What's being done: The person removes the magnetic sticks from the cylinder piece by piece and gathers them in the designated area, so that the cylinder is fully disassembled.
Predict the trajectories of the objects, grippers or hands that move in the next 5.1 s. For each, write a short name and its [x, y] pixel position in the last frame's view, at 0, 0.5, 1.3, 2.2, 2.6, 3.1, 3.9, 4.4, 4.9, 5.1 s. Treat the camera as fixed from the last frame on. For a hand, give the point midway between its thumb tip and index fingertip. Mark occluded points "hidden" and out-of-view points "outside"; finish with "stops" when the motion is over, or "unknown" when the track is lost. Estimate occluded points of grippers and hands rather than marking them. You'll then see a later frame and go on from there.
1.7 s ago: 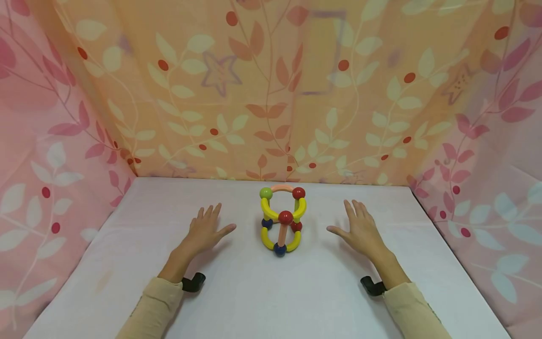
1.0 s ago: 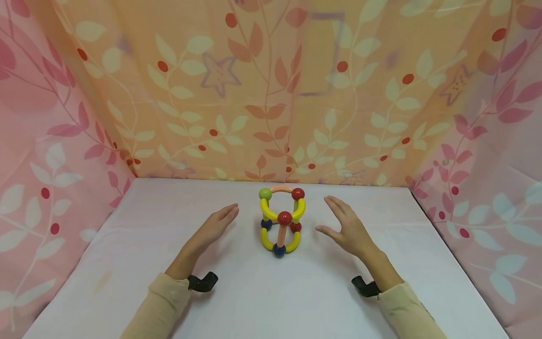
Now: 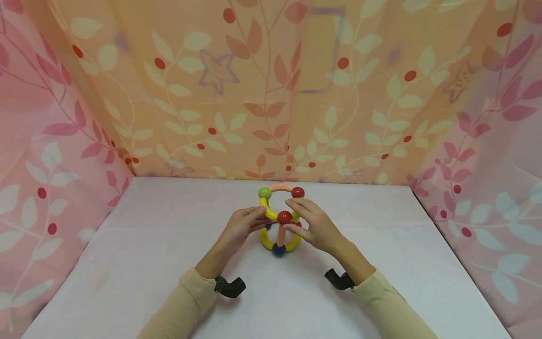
left hand: [266, 209] [269, 209] [268, 211] [261, 213] [261, 212] [260, 211] [257, 212] [249, 209] [263, 209] [265, 209]
right hand: [284, 217] [280, 221] [279, 221] [281, 221] [281, 221] [282, 221] [283, 221] [311, 218] [288, 235] [278, 238]

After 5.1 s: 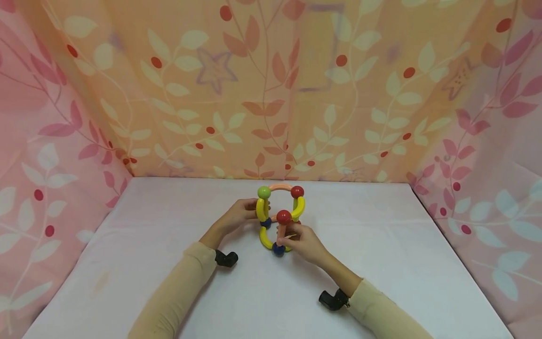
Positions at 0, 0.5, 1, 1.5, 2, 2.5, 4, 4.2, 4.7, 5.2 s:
magnetic stick-and-ball cylinder frame: [280, 219] [281, 222] [283, 224] [291, 226] stops
curved yellow magnetic stick: [260, 210] [261, 214] [268, 228] [280, 233] stops
green magnetic ball: [263, 193] [263, 196] [264, 211] [273, 218] stops
left hand: [265, 209] [264, 213] [266, 227] [275, 234] [276, 237] [277, 237] [276, 233] stops
right hand: [278, 238] [281, 241] [295, 242] [305, 233] [304, 236] [304, 238] [305, 236] [308, 234] [320, 226] [292, 239]

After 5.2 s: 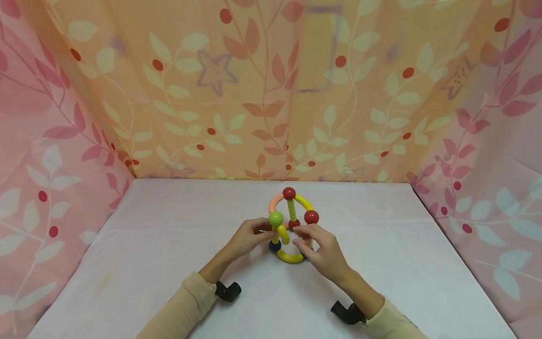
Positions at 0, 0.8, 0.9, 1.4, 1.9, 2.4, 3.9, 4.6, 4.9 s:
curved yellow magnetic stick: [284, 234] [283, 231] [282, 231] [282, 231] [283, 232] [283, 232] [286, 241] [330, 211] [339, 194]
left hand: [276, 230] [271, 224] [267, 220] [269, 215] [269, 212] [263, 211] [278, 220] stops
right hand: [293, 239] [280, 234] [279, 234] [279, 234] [279, 234] [279, 235] [281, 244] [328, 214] [337, 197]

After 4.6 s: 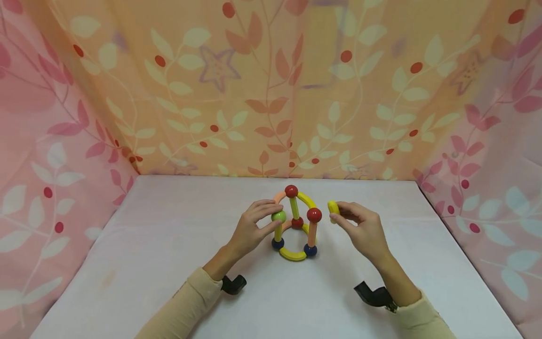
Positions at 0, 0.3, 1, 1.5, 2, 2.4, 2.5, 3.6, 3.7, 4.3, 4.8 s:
curved yellow magnetic stick: [334, 209] [343, 192] [344, 204] [343, 206] [347, 209] stops
left hand: [281, 217] [281, 217] [282, 218] [282, 217] [281, 215] [278, 213] [277, 212] [282, 216] [282, 217] [275, 204] [281, 191]
right hand: [331, 213] [341, 195] [344, 206] [343, 207] [326, 197] [313, 194] stops

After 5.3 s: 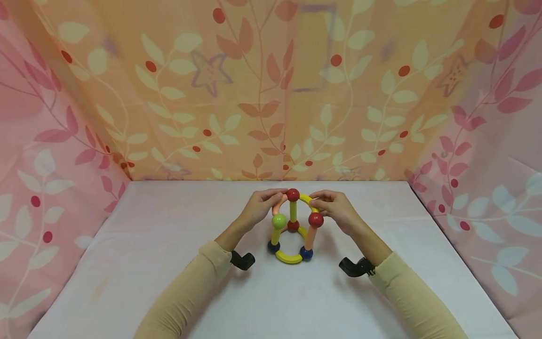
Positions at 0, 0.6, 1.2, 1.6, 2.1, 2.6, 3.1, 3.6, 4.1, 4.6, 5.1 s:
left hand: [285, 194] [282, 198] [278, 235] [278, 238] [279, 239] [279, 239] [277, 234] [265, 215] [269, 207] [276, 204] [278, 205]
right hand: [310, 199] [317, 202] [309, 239] [304, 246] [307, 245] [308, 245] [321, 228] [319, 197] [293, 202] [276, 223] [275, 227]

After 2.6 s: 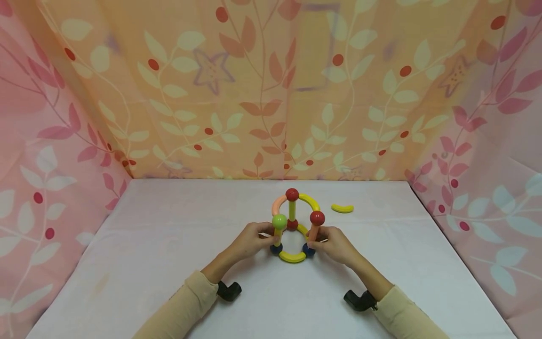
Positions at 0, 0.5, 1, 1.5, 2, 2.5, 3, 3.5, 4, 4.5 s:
left hand: [280, 237] [278, 233] [266, 214] [270, 206] [277, 203] [278, 204] [278, 204] [280, 207] [273, 211] [273, 229]
right hand: [308, 244] [321, 227] [319, 196] [294, 201] [276, 222] stops

